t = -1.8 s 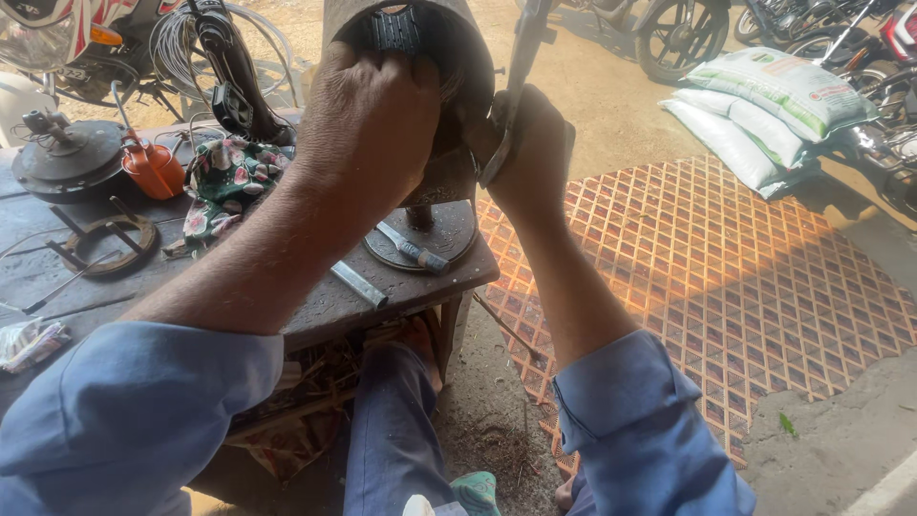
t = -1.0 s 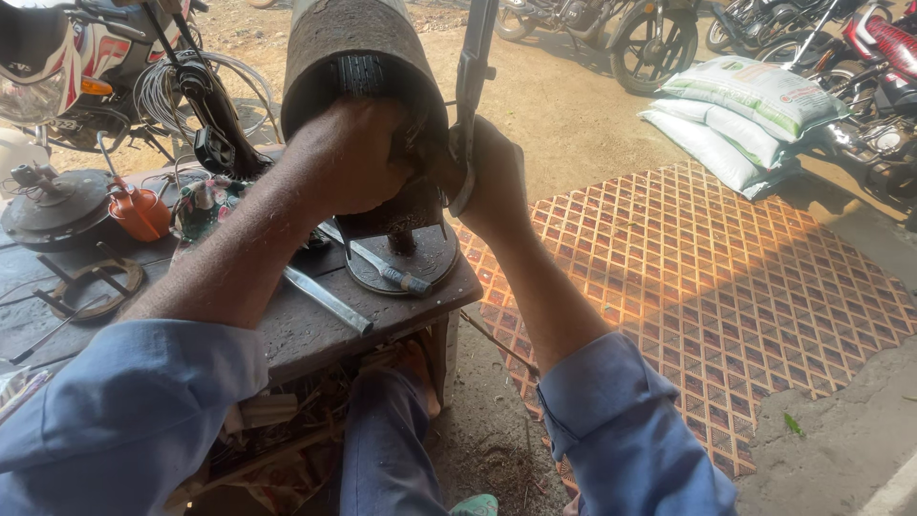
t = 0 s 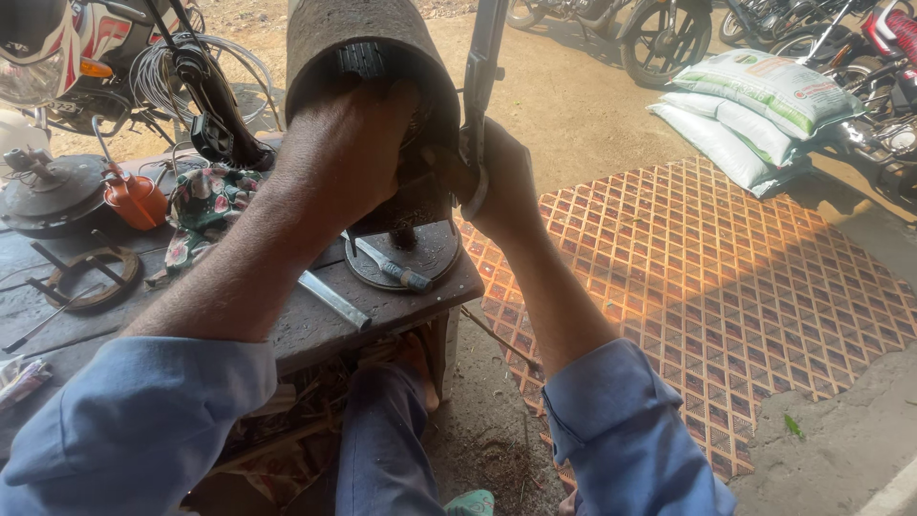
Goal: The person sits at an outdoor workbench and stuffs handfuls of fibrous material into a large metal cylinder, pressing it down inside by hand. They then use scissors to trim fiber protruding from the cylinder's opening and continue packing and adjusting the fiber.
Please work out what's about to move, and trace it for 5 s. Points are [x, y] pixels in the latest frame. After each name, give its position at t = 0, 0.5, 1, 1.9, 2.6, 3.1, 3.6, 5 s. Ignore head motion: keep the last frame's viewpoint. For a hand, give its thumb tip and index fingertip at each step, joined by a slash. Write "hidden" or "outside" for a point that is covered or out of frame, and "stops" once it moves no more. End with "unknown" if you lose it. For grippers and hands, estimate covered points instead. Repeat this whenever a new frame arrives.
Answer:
large metal scissors: [481, 75] [481, 71] [484, 72] [483, 69] [476, 264] [466, 279] [450, 268] [419, 211]
bunch of copper-brown fibers: hidden hidden hidden [412, 109] [357, 142] stops
left hand: [414, 157]/[410, 111] [433, 104]/[432, 99] [413, 149]/[396, 125] [407, 129]/[388, 116] [405, 275]/[403, 246] [439, 244]/[459, 239] [423, 225]/[448, 237] [444, 262]/[464, 281]
right hand: [427, 150]/[441, 134] [428, 150]/[452, 147] [435, 150]/[464, 156] [430, 146]/[464, 156] [468, 343]/[468, 352] [528, 317]/[490, 378] [464, 331]/[470, 357] [401, 255]/[432, 288]

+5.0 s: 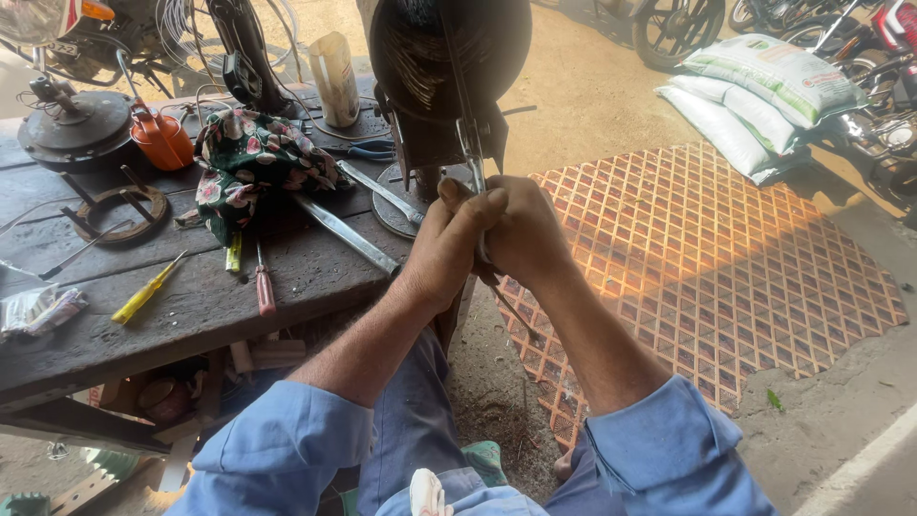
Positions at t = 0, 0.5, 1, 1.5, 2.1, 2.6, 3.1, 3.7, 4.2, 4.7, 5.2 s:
large metal scissors: [470, 146] [466, 128] [471, 169] [573, 144] [537, 7] [538, 8] [530, 16] [537, 13] [538, 10] [539, 12] [532, 14]
large metal cylinder: [450, 43] [450, 43] [450, 43] [448, 1] outside outside stops
bunch of copper-brown fibers: [418, 64] [418, 64] [418, 64] [418, 64] hidden hidden [480, 56] hidden hidden hidden hidden
left hand: [497, 193]/[505, 220] [503, 172]/[501, 188] [507, 232]/[494, 236] [452, 98]/[455, 5] [460, 79]/[472, 12] [426, 108]/[452, 55] [452, 120]/[459, 7] [481, 51]/[476, 48] [493, 56]/[485, 20] [468, 69]/[468, 30] [457, 84]/[458, 47]
right hand: [451, 188]/[473, 226] [447, 162]/[466, 211] [454, 211]/[467, 245] [525, 209]/[540, 233] [500, 81]/[507, 81] [512, 82]/[516, 78] [481, 92]/[509, 108] [507, 84]/[527, 106] [495, 86]/[525, 107] [498, 88]/[520, 106] [493, 85]/[513, 100]

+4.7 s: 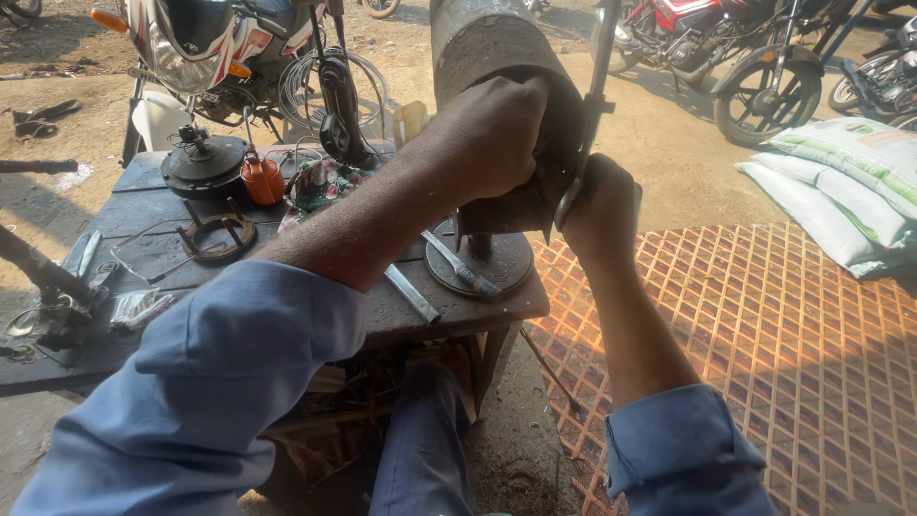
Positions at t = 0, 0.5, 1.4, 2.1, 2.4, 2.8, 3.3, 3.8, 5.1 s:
large metal scissors: [593, 106] [586, 107] [583, 110] [558, 295] [541, 316] [538, 269] [518, 221] [514, 213] [515, 277]
bunch of copper-brown fibers: hidden hidden [521, 143] [470, 157] stops
left hand: [519, 151]/[524, 119] [512, 160]/[517, 129] [512, 157]/[516, 96] [498, 295]/[487, 260] [543, 294]/[545, 281] [527, 233]/[541, 253] [505, 296]/[535, 266] [512, 277]/[546, 261] [540, 374]/[531, 309]
right hand: [548, 169]/[569, 186] [543, 166]/[562, 180] [537, 172]/[560, 182] [546, 364]/[541, 374] [550, 377]/[536, 399] [558, 288]/[529, 329] [505, 265]/[507, 294] [502, 245]/[505, 290] [487, 334]/[498, 348]

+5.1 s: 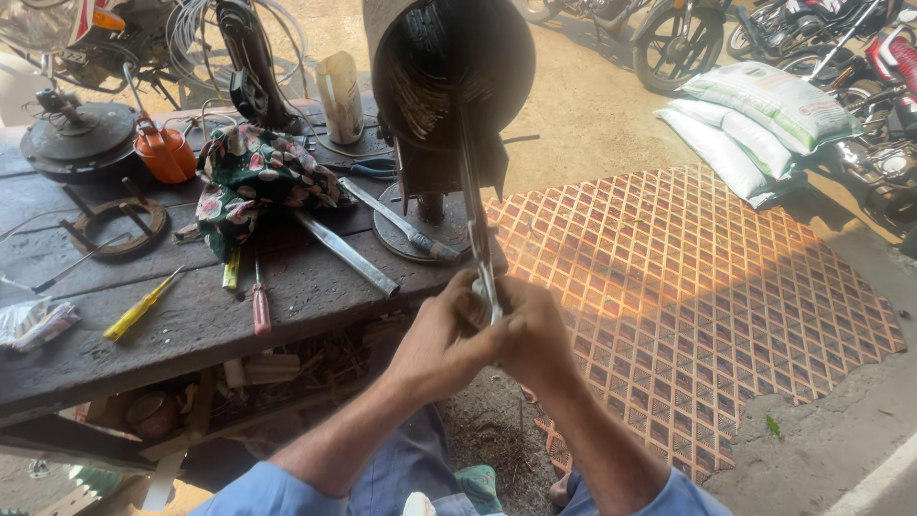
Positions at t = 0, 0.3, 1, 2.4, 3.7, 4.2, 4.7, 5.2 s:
large metal scissors: [479, 232] [477, 228] [465, 228] [552, 49] [544, 51] [544, 50] [550, 32] [598, 97]
bunch of copper-brown fibers: [418, 106] [418, 106] [418, 106] [481, 90] [468, 92] [463, 92] [457, 81] [444, 110]
left hand: [518, 326]/[497, 264] [520, 320]/[490, 269] [508, 319]/[488, 280] [420, 123]/[464, 79] [455, 104]/[463, 87] [438, 121]/[431, 96] [443, 92]/[438, 60] [429, 172]/[433, 159]
right hand: [457, 294]/[467, 307] [459, 287]/[463, 291] [448, 290]/[456, 299] [500, 120]/[513, 120] [479, 124]/[510, 127] [476, 122]/[508, 119] [499, 116]/[521, 115] [545, 178]/[557, 188]

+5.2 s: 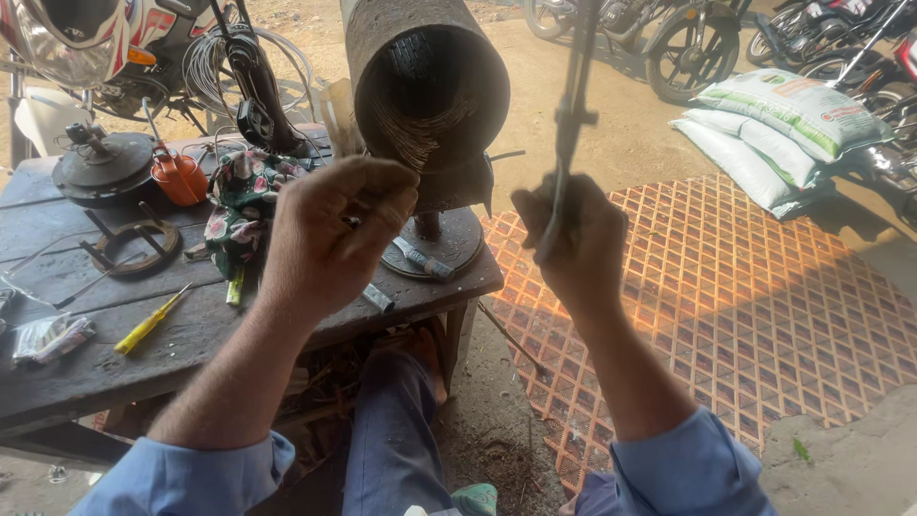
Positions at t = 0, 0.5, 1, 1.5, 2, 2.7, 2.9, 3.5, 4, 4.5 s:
large metal scissors: [572, 118] [544, 283] [522, 229] [514, 226] [506, 166] [526, 185] [531, 195] [530, 227] [592, 202] [671, 271]
left hand: [400, 196]/[406, 183] [536, 282]/[542, 265] [501, 197]/[528, 221] [460, 242]/[532, 250] [501, 233]/[565, 230] [567, 244]/[599, 272] [575, 260]/[595, 271] [575, 312]/[567, 317] [492, 151]/[478, 96] [471, 123]/[462, 68]
right hand: [522, 198]/[537, 207] [557, 349]/[563, 377] [527, 256]/[588, 341] [512, 273]/[541, 309] [492, 211]/[537, 238] [535, 244]/[571, 266] [537, 251]/[565, 272] [527, 291]/[552, 309] [555, 275]/[563, 292] [621, 332]/[628, 348]

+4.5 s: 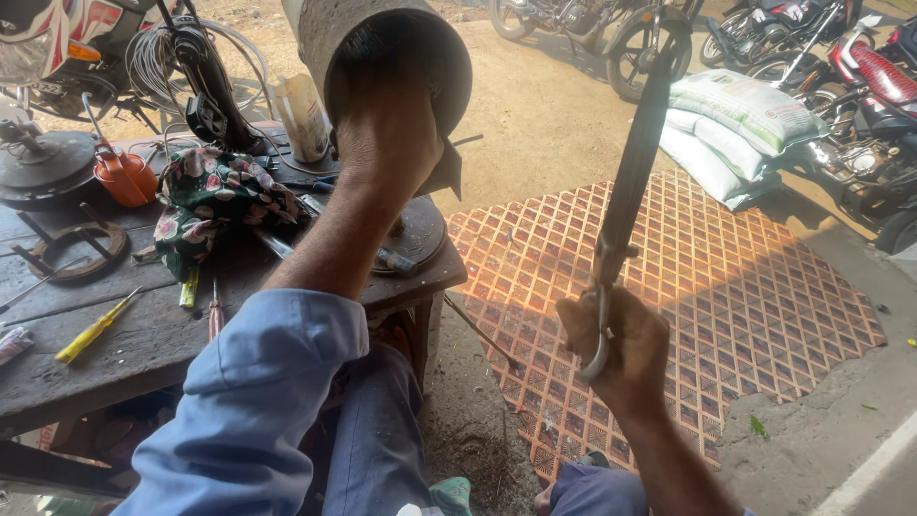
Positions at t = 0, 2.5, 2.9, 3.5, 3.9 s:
large metal scissors: [610, 252] hidden [459, 74] stops
left hand: [423, 117]/[410, 62] [417, 117]/[417, 95] [398, 126]/[397, 95] [392, 142]/[389, 106] [404, 141]/[388, 102]

